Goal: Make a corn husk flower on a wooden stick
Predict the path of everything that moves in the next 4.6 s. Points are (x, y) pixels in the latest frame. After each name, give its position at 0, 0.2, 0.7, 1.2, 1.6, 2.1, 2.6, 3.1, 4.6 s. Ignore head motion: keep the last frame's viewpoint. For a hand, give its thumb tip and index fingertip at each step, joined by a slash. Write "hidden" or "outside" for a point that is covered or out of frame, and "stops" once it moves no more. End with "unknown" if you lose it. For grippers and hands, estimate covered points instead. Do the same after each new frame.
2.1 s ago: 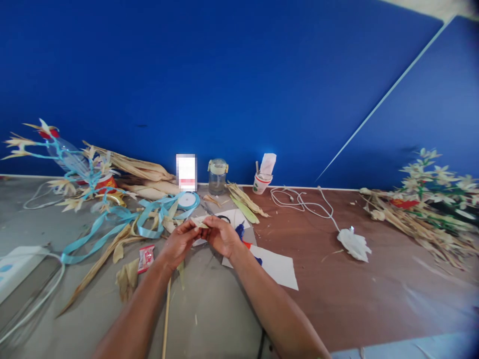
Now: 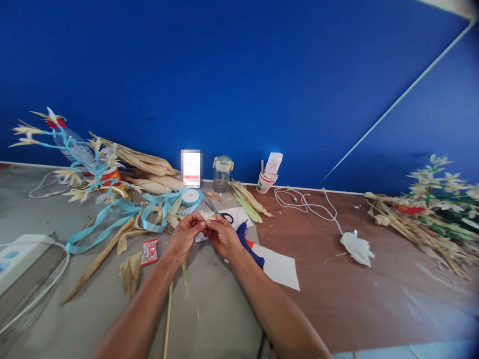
small pale corn husk piece: (207, 216) (207, 217) (210, 215) (210, 216) (207, 216) (206, 219) (195, 217) stops
blue hot glue gun: (245, 240) (245, 240) (245, 240) (245, 240) (245, 240) (245, 240) (245, 240) (240, 244) (219, 235)
left hand: (208, 223)/(203, 221) (209, 223)/(202, 221) (211, 225)/(206, 221) (210, 222)/(205, 221) (207, 222)/(206, 217) (205, 224)/(203, 220) (200, 218)/(197, 217) stops
right hand: (206, 222)/(208, 222) (206, 222)/(209, 224) (209, 220)/(213, 222) (208, 220)/(211, 221) (204, 223)/(206, 225) (202, 226)/(205, 228) (224, 226)/(223, 223) (244, 257)/(246, 245) (216, 250)/(216, 245)

